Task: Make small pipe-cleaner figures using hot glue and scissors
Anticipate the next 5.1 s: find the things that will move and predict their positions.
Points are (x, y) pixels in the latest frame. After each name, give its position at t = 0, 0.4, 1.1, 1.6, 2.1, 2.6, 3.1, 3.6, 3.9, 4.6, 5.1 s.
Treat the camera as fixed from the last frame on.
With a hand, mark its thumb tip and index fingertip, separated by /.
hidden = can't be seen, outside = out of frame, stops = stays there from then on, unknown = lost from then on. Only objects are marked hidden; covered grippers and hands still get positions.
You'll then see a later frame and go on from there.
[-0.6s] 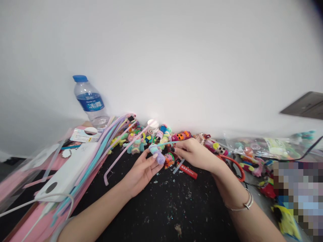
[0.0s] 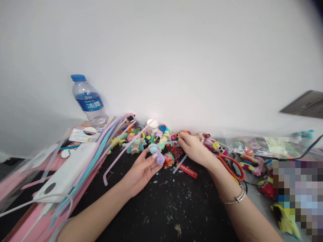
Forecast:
mint and lavender pipe-cleaner figure: (157, 155) (157, 154) (157, 155) (160, 156) (166, 163) (164, 161) (162, 159) (159, 155) (150, 147) (153, 153) (155, 154)
left hand: (156, 155)/(155, 149) (157, 155)/(155, 148) (157, 156)/(155, 149) (163, 160)/(155, 142) (167, 171)/(166, 152) (165, 167)/(162, 148) (164, 163)/(159, 145) (160, 161)/(158, 144) (153, 153)/(148, 135) (152, 158)/(157, 147) (155, 160)/(155, 140)
right hand: (178, 138)/(182, 145) (174, 144)/(181, 151) (184, 171)/(182, 173) (187, 173)/(181, 174) (185, 175)/(189, 185) (187, 171)/(197, 183) (190, 168)/(196, 177) (193, 166)/(201, 179) (191, 168)/(191, 173) (192, 167)/(189, 169) (191, 167)/(188, 169)

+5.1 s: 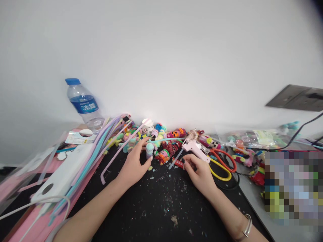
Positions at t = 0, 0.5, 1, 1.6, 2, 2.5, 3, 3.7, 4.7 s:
long pale pink pipe cleaner: (121, 149) (121, 149) (121, 149) (121, 149) (121, 149) (124, 144) (119, 134) (192, 190) (207, 189)
left hand: (150, 156)/(150, 138) (150, 153)/(146, 139) (143, 154)/(146, 155) (169, 170)/(176, 165) (172, 173)/(193, 178) (136, 137)/(140, 136) (133, 125)/(133, 129) (169, 164)/(170, 169) (160, 165)/(163, 162)
right hand: (186, 161)/(183, 164) (186, 161)/(186, 171) (177, 173)/(180, 179) (180, 179)/(171, 174) (169, 182)/(167, 156) (188, 161)/(185, 161) (187, 162)/(183, 163) (176, 175)/(181, 189) (181, 169)/(186, 186)

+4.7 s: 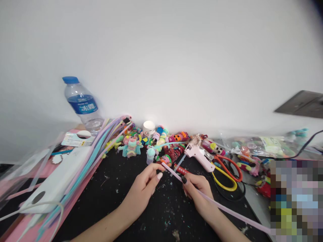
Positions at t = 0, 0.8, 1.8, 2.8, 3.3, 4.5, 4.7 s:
long pale pink pipe cleaner: (212, 202) (211, 200) (210, 206) (190, 160) (204, 165) (202, 169) (209, 171)
left hand: (161, 173)/(165, 170) (161, 171)/(165, 165) (168, 182)/(162, 193) (179, 222)/(169, 235) (171, 196)/(171, 196) (167, 191)/(173, 191) (168, 191)/(173, 190)
right hand: (184, 179)/(189, 197) (182, 177)/(185, 196) (173, 191)/(175, 199) (168, 198)/(173, 216) (175, 184)/(175, 198) (173, 182)/(176, 193) (174, 182)/(178, 195)

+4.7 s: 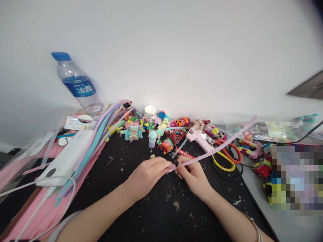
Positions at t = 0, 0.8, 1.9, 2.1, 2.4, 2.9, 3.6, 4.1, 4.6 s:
long pale pink pipe cleaner: (210, 153) (213, 155) (230, 179) (228, 173) (217, 180) (225, 185) (224, 183) (223, 190) (220, 187)
left hand: (169, 170)/(175, 169) (168, 170)/(168, 176) (164, 160)/(170, 161) (163, 156)/(167, 159) (159, 149)/(162, 152) (161, 152)/(163, 154) (162, 152)/(162, 155) (160, 149)/(162, 151) (159, 149)/(161, 150)
right hand: (176, 162)/(179, 173) (178, 162)/(180, 173) (181, 157)/(181, 165) (179, 159)/(179, 166) (175, 165)/(178, 174) (181, 159)/(183, 169) (179, 161)/(180, 170) (179, 164)/(180, 172) (176, 165)/(176, 171)

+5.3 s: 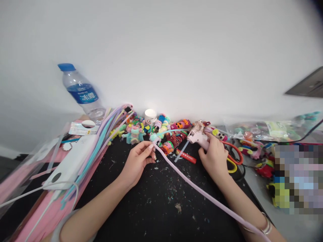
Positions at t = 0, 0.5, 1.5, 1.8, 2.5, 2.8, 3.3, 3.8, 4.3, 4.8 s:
long pale pink pipe cleaner: (199, 190) (194, 192) (194, 199) (193, 199) (191, 197) (190, 196) (188, 188) (189, 194) (221, 190) (228, 188)
pink hot glue gun: (199, 137) (197, 142) (192, 157) (192, 157) (192, 157) (192, 158) (197, 142) (190, 142) (192, 145) (192, 145)
left hand: (154, 146)/(156, 147) (157, 148)/(158, 151) (162, 153)/(163, 158) (161, 151)/(162, 157) (159, 150)/(159, 155) (158, 149)/(158, 154) (155, 146)/(156, 149) (156, 147)/(157, 150) (164, 157)/(166, 163) (163, 162)/(169, 157)

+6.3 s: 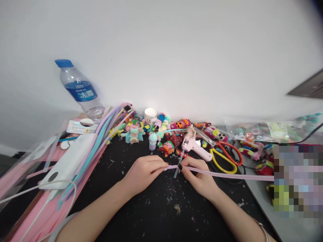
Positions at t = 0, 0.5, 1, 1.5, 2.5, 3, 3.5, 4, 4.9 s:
long pale pink pipe cleaner: (235, 176) (235, 177) (235, 175) (227, 163) (232, 181) (232, 180) (232, 176) (234, 166) (232, 180)
left hand: (166, 168)/(172, 168) (165, 168)/(171, 168) (164, 166)/(170, 167) (166, 169)/(172, 171) (167, 168)/(169, 170) (167, 169)/(169, 173) (168, 170)/(169, 174) (166, 167)/(168, 171) (171, 170)/(171, 166)
right hand: (180, 166)/(183, 175) (181, 166)/(184, 175) (181, 165)/(183, 174) (180, 167)/(178, 168) (176, 170)/(175, 173) (176, 171)/(176, 174) (176, 172)/(175, 174) (180, 168)/(180, 168) (178, 167)/(179, 180)

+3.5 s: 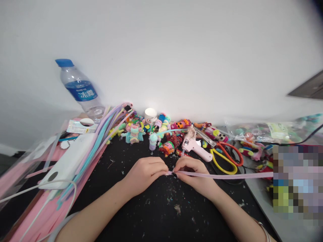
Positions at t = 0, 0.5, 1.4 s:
long pale pink pipe cleaner: (232, 177) (235, 167) (233, 181)
left hand: (168, 171)/(170, 175) (166, 167)/(168, 171) (171, 170)/(171, 167)
right hand: (176, 173)/(176, 174) (180, 168)/(181, 168) (178, 168)/(179, 180)

